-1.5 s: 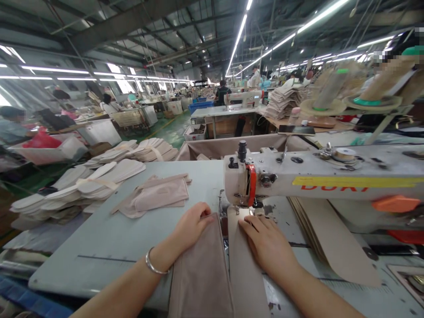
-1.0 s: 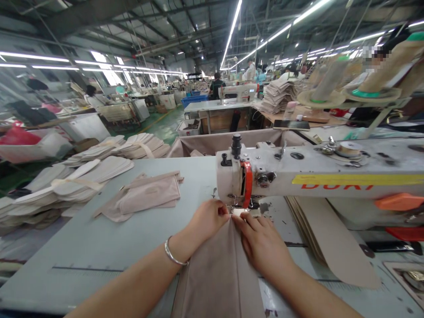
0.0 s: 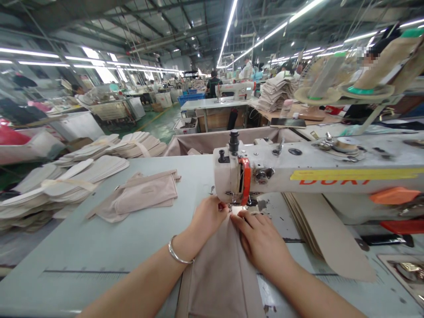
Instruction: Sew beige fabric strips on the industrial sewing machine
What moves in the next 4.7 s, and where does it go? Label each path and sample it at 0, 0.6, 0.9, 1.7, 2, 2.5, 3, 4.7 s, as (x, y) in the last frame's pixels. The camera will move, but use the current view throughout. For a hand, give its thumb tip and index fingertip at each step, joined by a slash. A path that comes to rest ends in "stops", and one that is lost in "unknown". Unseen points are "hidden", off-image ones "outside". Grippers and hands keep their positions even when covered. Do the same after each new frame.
beige zippered mesh pocket: (213, 272) (215, 272) (215, 261) (212, 227) (211, 212) (209, 197) (207, 187) hidden
beige rounded fabric strip: (250, 278) (249, 275) (248, 269) (241, 243) (236, 228) (229, 212) (228, 210) hidden
left hand: (225, 208)/(226, 212) (227, 222)/(233, 216) (226, 259)/(240, 245) (235, 277)/(241, 258) (226, 254)/(237, 247) (224, 227)/(233, 226) (225, 211)/(231, 212) unknown

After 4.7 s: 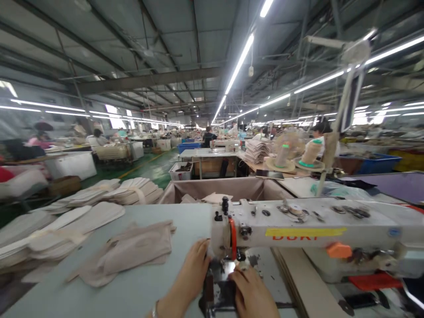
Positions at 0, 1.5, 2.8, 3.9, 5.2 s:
beige zippered mesh pocket: (136, 246) (136, 246) (136, 246) hidden outside
beige rounded fabric strip: (306, 283) (308, 278) outside (229, 316) outside
right hand: (248, 290)/(233, 276) (319, 299)/(323, 277) outside outside (241, 293)/(229, 273)

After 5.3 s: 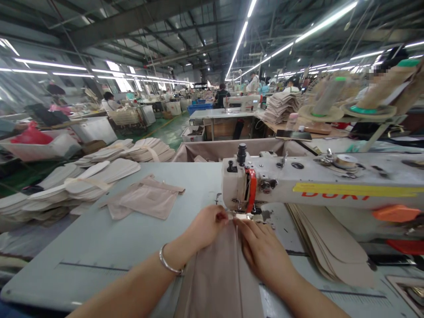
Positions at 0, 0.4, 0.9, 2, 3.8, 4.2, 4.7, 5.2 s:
beige zippered mesh pocket: (212, 274) (218, 271) (216, 268) (219, 262) (219, 267) (217, 252) (214, 235) (214, 214)
beige rounded fabric strip: (248, 278) (250, 281) (247, 263) (249, 274) (250, 275) (249, 274) (244, 257) (238, 233)
left hand: (224, 220)/(225, 221) (232, 222)/(235, 223) (233, 223)/(237, 225) (231, 221)/(232, 222) (231, 232)/(239, 228) (235, 294)/(243, 293) (233, 284)/(242, 277) (230, 252)/(240, 249)
right hand: (247, 240)/(236, 222) (247, 239)/(237, 223) (251, 305)/(237, 276) (246, 242)/(238, 222) (248, 243)/(237, 227) stops

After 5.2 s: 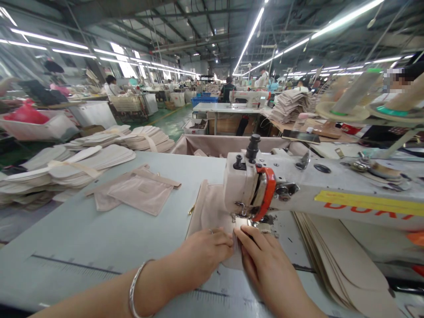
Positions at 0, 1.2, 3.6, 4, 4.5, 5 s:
beige zippered mesh pocket: (212, 216) (211, 191) hidden hidden hidden hidden
beige rounded fabric strip: (237, 238) (236, 219) hidden hidden hidden hidden
beige rounded fabric strip: (346, 251) (346, 251) (241, 283) (238, 280) (236, 277) (236, 281)
left hand: (226, 259)/(238, 257) (225, 218)/(233, 222) (229, 251)/(237, 241) (227, 243)/(236, 233) (226, 241)/(236, 231) (155, 180)/(158, 180)

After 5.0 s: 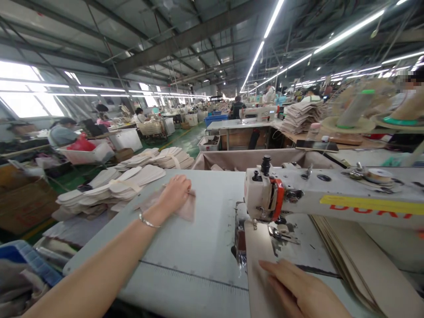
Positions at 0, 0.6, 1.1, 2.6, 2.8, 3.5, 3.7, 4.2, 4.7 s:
beige zippered mesh pocket: (179, 201) (208, 263) (234, 276) (238, 275) (238, 274) (241, 278) (240, 276) (237, 260) (238, 247)
beige rounded fabric strip: (263, 275) (263, 280) (274, 290) (276, 286) (276, 285) (277, 286) (276, 285) (274, 282) (272, 273)
left hand: (187, 192)/(189, 192) (203, 223)/(203, 222) (244, 228)/(244, 228) (253, 226)/(256, 229) (253, 226)/(256, 229) (252, 246)/(259, 238) (252, 242)/(259, 235) (259, 303)/(266, 296) (261, 296)/(267, 286)

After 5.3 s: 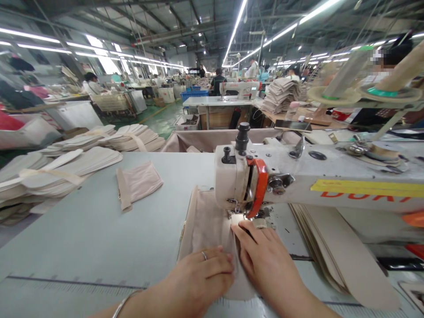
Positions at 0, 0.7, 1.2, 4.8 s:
beige zippered mesh pocket: (209, 230) (205, 202) (205, 190) hidden
beige rounded fabric strip: (239, 252) (230, 227) (226, 220) hidden
beige rounded fabric strip: (348, 254) (348, 254) (348, 254) (234, 269)
left hand: (225, 291)/(240, 285) (224, 241)/(234, 240) (223, 220)/(231, 220) (223, 246)/(232, 230)

